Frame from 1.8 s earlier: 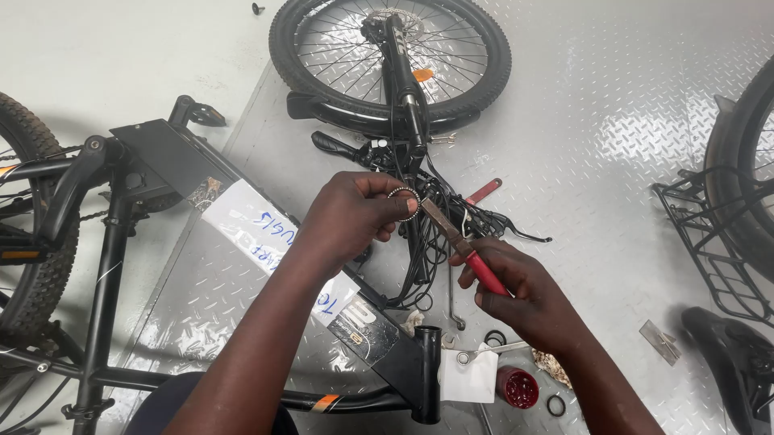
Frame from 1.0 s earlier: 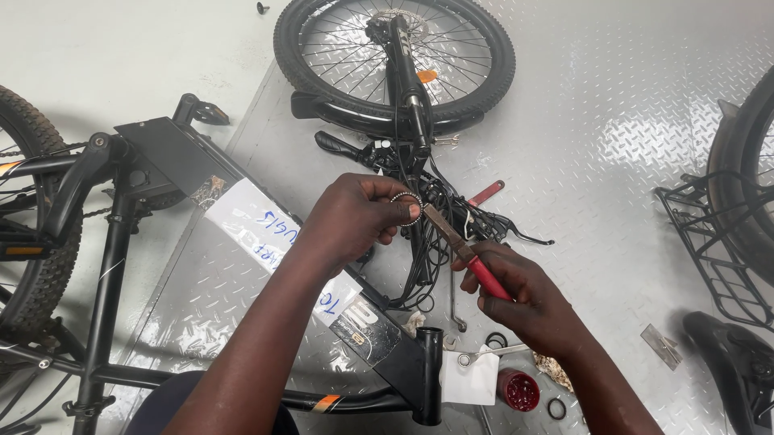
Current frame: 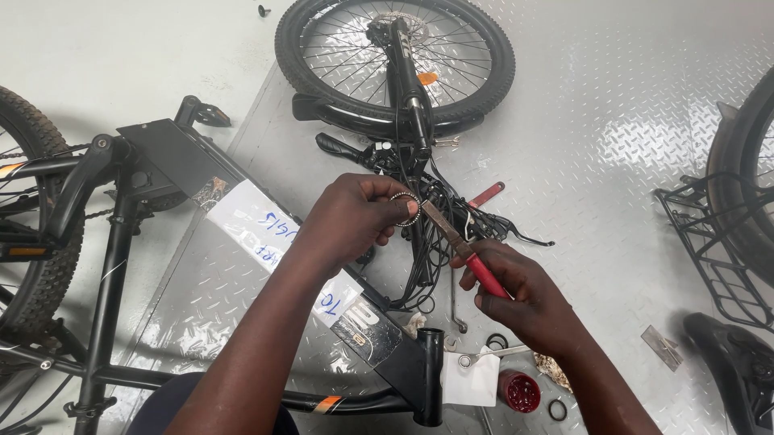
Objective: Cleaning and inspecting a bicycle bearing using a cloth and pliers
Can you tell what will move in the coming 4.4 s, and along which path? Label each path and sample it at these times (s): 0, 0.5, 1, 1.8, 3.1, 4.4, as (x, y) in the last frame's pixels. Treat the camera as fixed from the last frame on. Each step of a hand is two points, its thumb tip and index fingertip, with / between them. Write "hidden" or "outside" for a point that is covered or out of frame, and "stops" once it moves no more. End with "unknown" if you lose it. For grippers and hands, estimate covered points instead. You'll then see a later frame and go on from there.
red-handled pliers: (466, 253) (467, 255) (463, 268) (467, 262) (470, 276) (480, 335)
silver caged bearing ring: (404, 209) (405, 217) (399, 232) (400, 229) (400, 243) (447, 225)
white paper tissue: (469, 379) (469, 379) (469, 379) (469, 379) (469, 379) (454, 387)
left hand: (415, 206)/(411, 216) (417, 214)/(413, 222) (409, 232)/(410, 230) (412, 228)/(415, 234) (413, 242)/(411, 246) (439, 216)/(449, 218)
right hand: (479, 302)/(464, 290) (482, 304)/(460, 282) (496, 318)/(473, 304) (496, 311)/(474, 302) (504, 316)/(482, 310) (436, 374)/(435, 344)

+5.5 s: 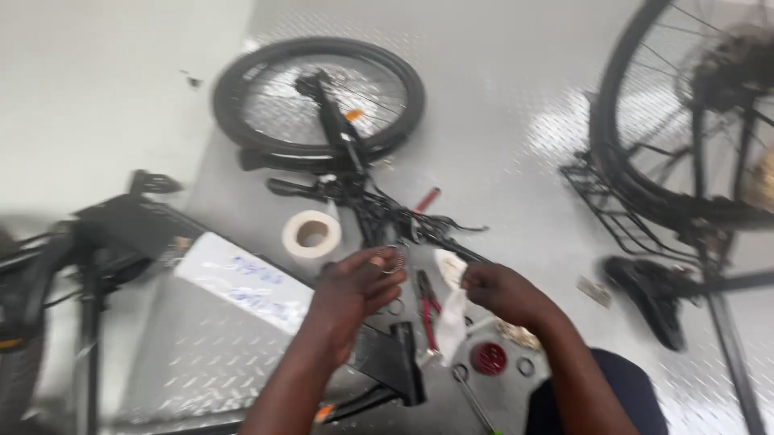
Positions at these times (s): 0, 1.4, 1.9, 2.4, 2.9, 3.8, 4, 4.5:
white paper tissue: (451, 308) (427, 211) (418, 269) (397, 299) (432, 281) (423, 279) (427, 256) (405, 241)
left hand: (384, 258)/(393, 251) (390, 242)/(402, 240) (410, 267)/(424, 267) (412, 306)/(385, 266) (417, 258)/(426, 275) (406, 254)/(406, 235) (379, 250)/(373, 227) (350, 228)/(384, 214)
right hand: (471, 293)/(466, 293) (461, 231)/(459, 217) (415, 285)/(412, 248) (409, 301)/(397, 277) (435, 251)/(437, 237) (429, 249)/(438, 227) (448, 231)/(459, 219) (396, 278)/(390, 231)

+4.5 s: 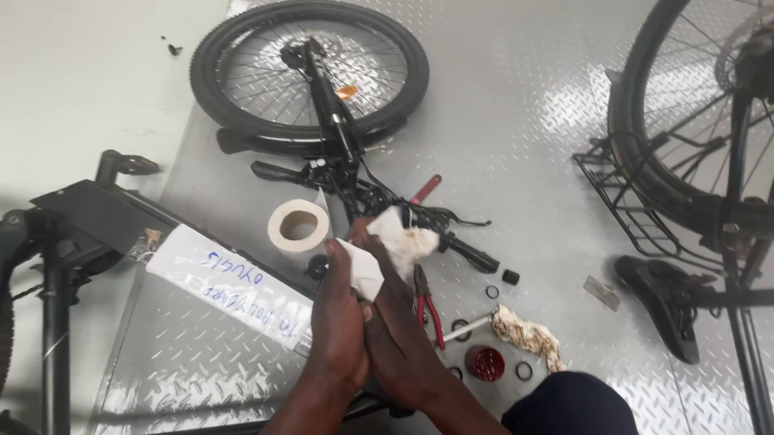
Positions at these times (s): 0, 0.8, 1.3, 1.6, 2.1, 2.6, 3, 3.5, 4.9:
silver caged bearing ring: hidden hidden hidden (441, 275) (487, 332) (521, 374) (542, 400) (568, 411) (568, 411)
white paper tissue: (385, 251) (393, 253) (414, 271) (445, 276) (522, 303) (479, 366) (468, 383) (462, 348) (353, 359)
left hand: (319, 234)/(365, 214) (342, 243)/(382, 227) (404, 250)/(393, 238) (408, 245)/(428, 236) (488, 272)/(523, 268) (479, 351)/(489, 350) (456, 360)/(464, 359) (442, 331)/(459, 307) (323, 354)/(335, 314)
right hand: (366, 304)/(365, 241) (380, 288)/(364, 249) (457, 248)/(454, 212) (471, 265)/(473, 243) (565, 322)/(560, 313) (488, 374)/(485, 355) (544, 403)/(541, 391) (528, 373)/(536, 349) (440, 367)/(422, 334)

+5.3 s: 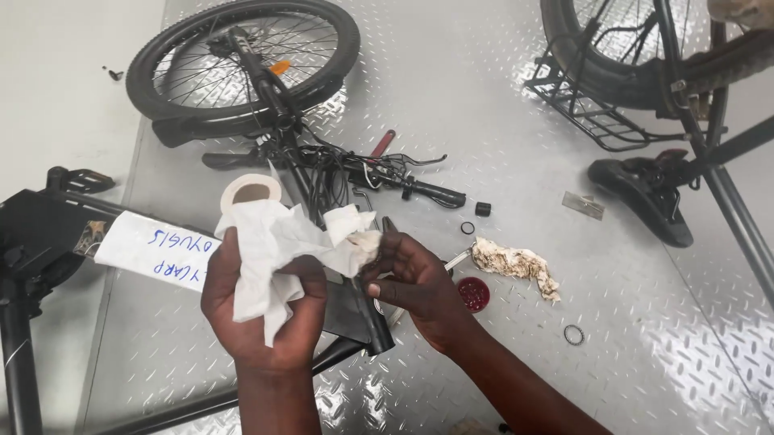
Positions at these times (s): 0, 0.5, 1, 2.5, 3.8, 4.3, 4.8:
white paper tissue: (284, 251) (308, 240) (381, 231) (156, 232) (182, 222) hidden hidden
left hand: (231, 238)/(251, 193) (212, 252)/(225, 240) (345, 288)/(329, 203) (49, 174)/(22, 193) (109, 222)/(84, 202) outside outside
right hand: (369, 291)/(368, 244) (385, 253)/(383, 214) (401, 239)/(399, 233) (124, 166)/(170, 165) (217, 183)/(235, 164) unknown

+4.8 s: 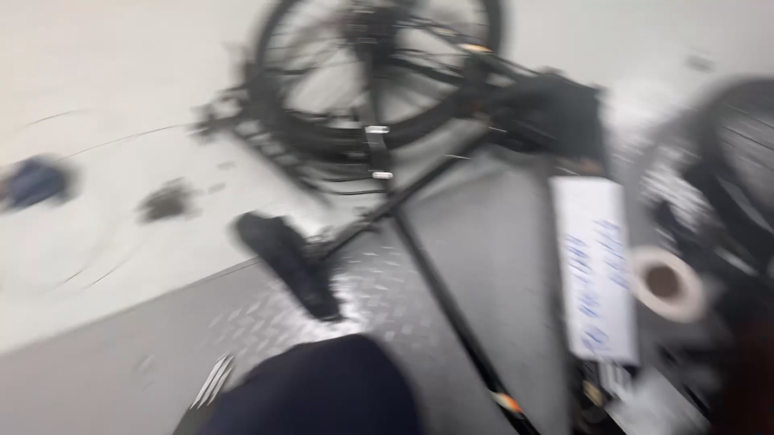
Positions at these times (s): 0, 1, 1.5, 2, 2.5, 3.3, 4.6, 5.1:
dark bearing ring: hidden outside (773, 333) hidden hidden hidden hidden hidden
white paper tissue: hidden outside outside (753, 365) (764, 339) (713, 337) (750, 302) (748, 332)
left hand: (582, 199)/(622, 181) outside outside outside/(773, 316) (766, 345)/(764, 313) (717, 292)/(716, 317) (729, 305)/outside (747, 319)/(739, 336)

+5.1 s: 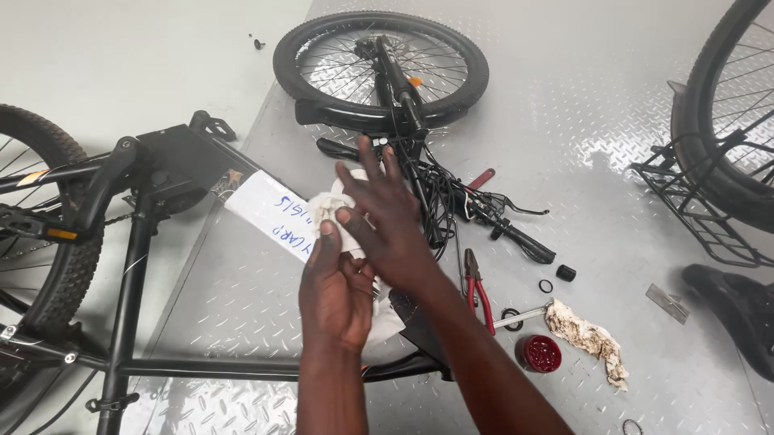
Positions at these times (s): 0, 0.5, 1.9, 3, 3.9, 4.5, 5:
dark bearing ring: hidden hidden hidden (311, 246) (306, 250) (312, 256) (306, 264)
white paper tissue: (337, 221) (341, 236) (355, 250) (300, 257) (290, 259) (293, 263) (290, 267)
left hand: (325, 218)/(341, 225) (302, 235)/(320, 227) (355, 255)/(338, 239) (327, 248)/(310, 234) (322, 249)/(303, 232) (328, 247)/(312, 229) (325, 261)/(302, 235)
right hand: (339, 215)/(338, 170) (343, 221)/(339, 202) (352, 231)/(356, 223) (326, 256)/(323, 236) (326, 259)/(329, 253) (325, 265)/(325, 255) (322, 276)/(321, 265)

